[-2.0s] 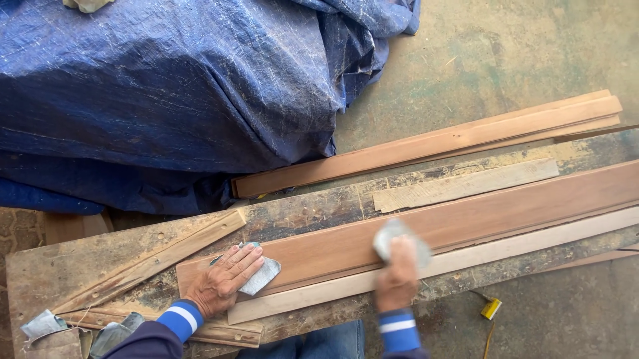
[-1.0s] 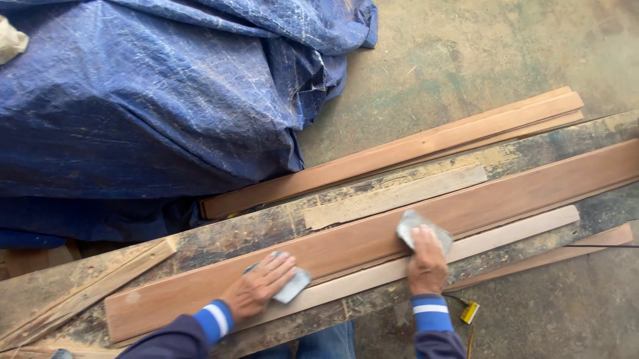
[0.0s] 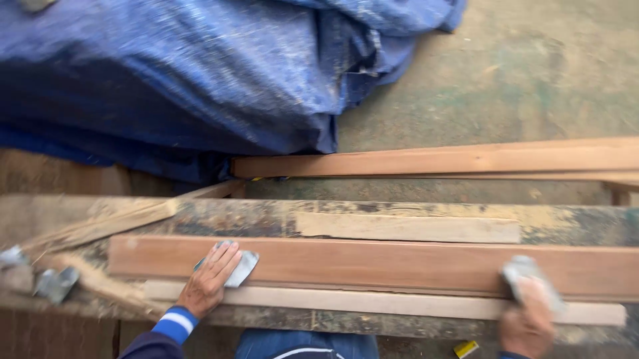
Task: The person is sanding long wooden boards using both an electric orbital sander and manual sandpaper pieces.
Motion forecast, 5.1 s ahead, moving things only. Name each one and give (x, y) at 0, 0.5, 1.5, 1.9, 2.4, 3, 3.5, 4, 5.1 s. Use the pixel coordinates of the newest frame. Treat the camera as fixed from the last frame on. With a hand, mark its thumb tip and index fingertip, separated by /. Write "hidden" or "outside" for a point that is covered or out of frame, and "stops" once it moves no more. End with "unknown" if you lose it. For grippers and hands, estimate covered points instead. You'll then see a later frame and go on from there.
grey square sandpaper piece: (530, 283) (241, 252) (262, 241) (187, 250) (244, 273) (366, 276) (327, 259) (252, 256) (192, 248)
folded blue-grey sandpaper piece: (235, 265) (170, 216) (88, 255) (86, 261) (91, 260) (151, 252) (179, 253) (181, 257) (215, 305)
left hand: (220, 275)/(240, 252) (169, 231)/(168, 212) (85, 267)/(92, 247) (80, 272)/(89, 252) (86, 271)/(96, 252) (149, 268)/(139, 243) (173, 270)/(166, 243) (175, 274)/(168, 246) (213, 316)/(219, 296)
right hand: (457, 297)/(449, 269) (259, 271)/(236, 251) (273, 259)/(250, 242) (207, 266)/(174, 249) (254, 290)/(227, 272) (352, 290)/(342, 272) (329, 275)/(315, 258) (270, 267)/(247, 251) (203, 269)/(180, 249)

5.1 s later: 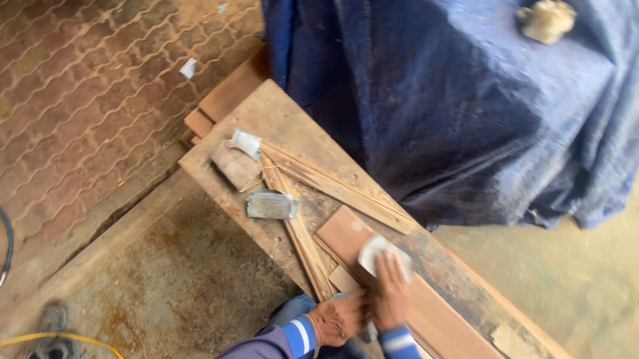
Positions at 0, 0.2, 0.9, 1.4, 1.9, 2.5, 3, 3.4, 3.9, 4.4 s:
grey square sandpaper piece: (384, 259) (378, 258) outside (437, 308) (395, 272) (385, 274) (438, 334) outside outside outside
folded blue-grey sandpaper piece: (361, 319) (358, 346) (472, 297) (409, 235) (415, 234) (414, 232) (401, 240) (457, 307) (450, 304) (445, 300)
left hand: (355, 327)/(369, 313) (363, 330)/(379, 318) (449, 296)/(477, 285) (396, 238)/(401, 231) (400, 232)/(397, 226) (400, 231)/(395, 231) (392, 249)/(393, 243) (438, 313)/(457, 294) (433, 312)/(455, 294) (427, 312)/(448, 292)
right hand: (378, 283)/(376, 253) (384, 282)/(380, 256) outside (430, 327)/(427, 313) (396, 296)/(394, 276) (380, 297)/(379, 279) (438, 357)/(434, 331) outside outside outside

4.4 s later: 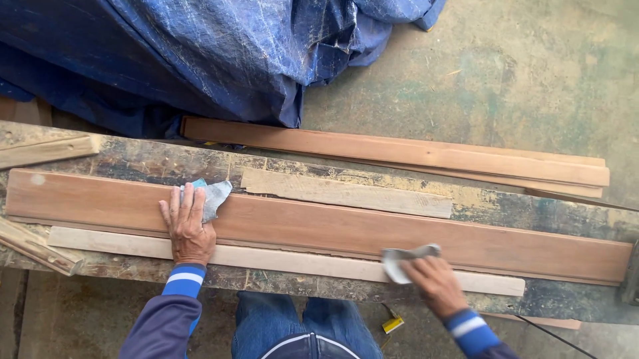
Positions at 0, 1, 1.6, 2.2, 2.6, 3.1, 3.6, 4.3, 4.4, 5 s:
grey square sandpaper piece: (409, 262) (295, 248) (477, 271) (510, 273) (465, 267) (454, 264) (344, 229) (150, 168) (117, 164) (143, 174)
folded blue-grey sandpaper piece: (210, 197) (223, 197) (249, 204) (339, 224) (340, 226) (345, 221) (264, 217) (207, 207) (200, 206) (207, 219)
left hand: (200, 219)/(201, 189) (210, 216)/(207, 188) (241, 223)/(244, 196) (326, 238)/(335, 212) (325, 238)/(334, 213) (329, 238)/(336, 211) (251, 237)/(252, 210) (195, 234)/(198, 211) (197, 236)/(198, 208) (188, 240)/(188, 215)
right hand: (416, 275)/(403, 262) (298, 268)/(289, 255) (470, 280)/(460, 268) (504, 283)/(495, 272) (467, 278)/(460, 267) (465, 280)/(450, 264) unknown

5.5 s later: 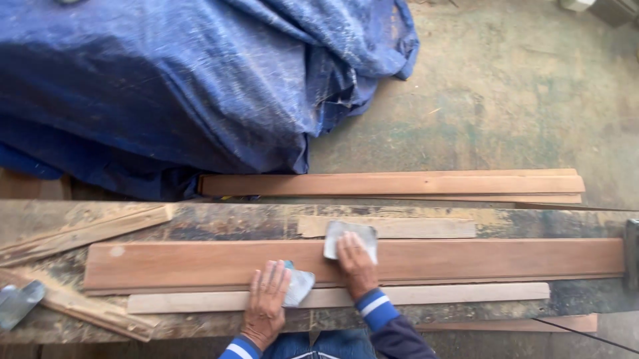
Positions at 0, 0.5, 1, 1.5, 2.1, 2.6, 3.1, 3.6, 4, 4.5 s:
grey square sandpaper piece: (350, 241) (448, 245) (546, 260) (564, 278) (526, 277) (555, 274) (595, 272) (558, 252) (478, 283) (508, 286)
folded blue-grey sandpaper piece: (294, 283) (352, 271) (345, 273) (393, 265) (402, 262) (401, 260) (396, 264) stops
left hand: (273, 297)/(282, 267) (334, 282)/(349, 255) (328, 281)/(342, 258) (373, 260)/(395, 248) (385, 260)/(408, 246) (384, 260)/(407, 246) (383, 260)/(400, 247) (382, 262)/(392, 249) stops
right hand: (352, 257)/(346, 238) (448, 254)/(445, 239) (534, 267)/(532, 258) (540, 278)/(540, 269) (518, 279)/(518, 268) (540, 277)/(541, 268) (576, 273)/(576, 264) (544, 255)/(543, 249) (482, 281)/(486, 272) (511, 285)/(515, 278)

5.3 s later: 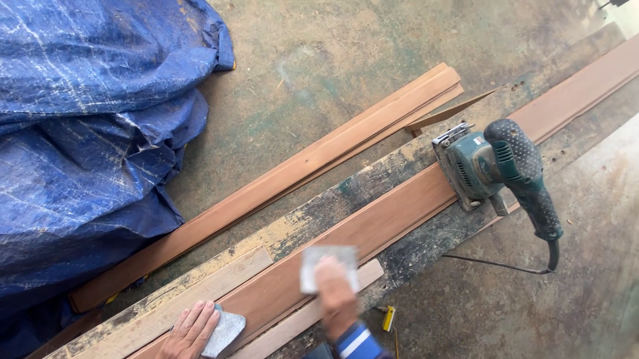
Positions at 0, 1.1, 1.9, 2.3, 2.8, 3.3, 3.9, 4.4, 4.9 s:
grey square sandpaper piece: (329, 269) (410, 191) (283, 306) (342, 262) (257, 317) (210, 353) (215, 332) (325, 279) (321, 282)
folded blue-grey sandpaper piece: (222, 331) (218, 337) outside outside outside outside outside (265, 317) (232, 315)
left hand: (207, 336)/(213, 313) (203, 348)/(212, 319) outside/(174, 344) outside outside outside outside (245, 327)/(260, 306) (226, 318)/(226, 313)
right hand: (328, 273)/(329, 261) (398, 205)/(396, 195) (281, 315)/(273, 300) (333, 280)/(324, 265) (260, 327)/(246, 316) outside/(206, 347) (219, 345)/(208, 331) (319, 296)/(314, 280) (316, 296)/(312, 281)

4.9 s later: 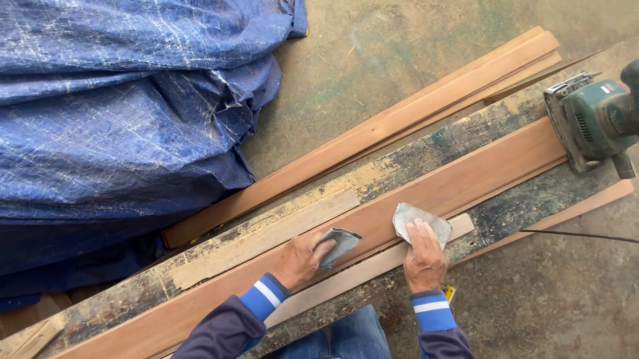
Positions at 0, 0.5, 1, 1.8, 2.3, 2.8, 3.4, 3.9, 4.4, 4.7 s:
grey square sandpaper piece: (420, 225) (422, 227) (424, 226) (424, 227) (423, 228) (422, 229) (422, 227) (424, 229) (285, 288) (396, 226)
folded blue-grey sandpaper piece: (337, 245) (319, 246) (334, 265) (335, 261) (344, 259) (369, 249) (343, 255) (351, 260) (215, 306) (223, 305)
left hand: (334, 247)/(331, 244) (317, 247)/(309, 245) (329, 269)/(329, 260) (334, 265)/(343, 247) (342, 262)/(350, 249) (360, 257)/(367, 244) (334, 265)/(343, 255) (341, 271)/(342, 264) (211, 314)/(222, 296) (218, 316)/(228, 297)
right hand: (414, 239)/(410, 224) (414, 241)/(410, 224) (414, 242)/(411, 224) (415, 240)/(412, 223) (415, 242)/(412, 224) (414, 241)/(411, 223) (413, 240)/(409, 223) (416, 242)/(411, 225) (298, 292)/(289, 278) (379, 241)/(377, 227)

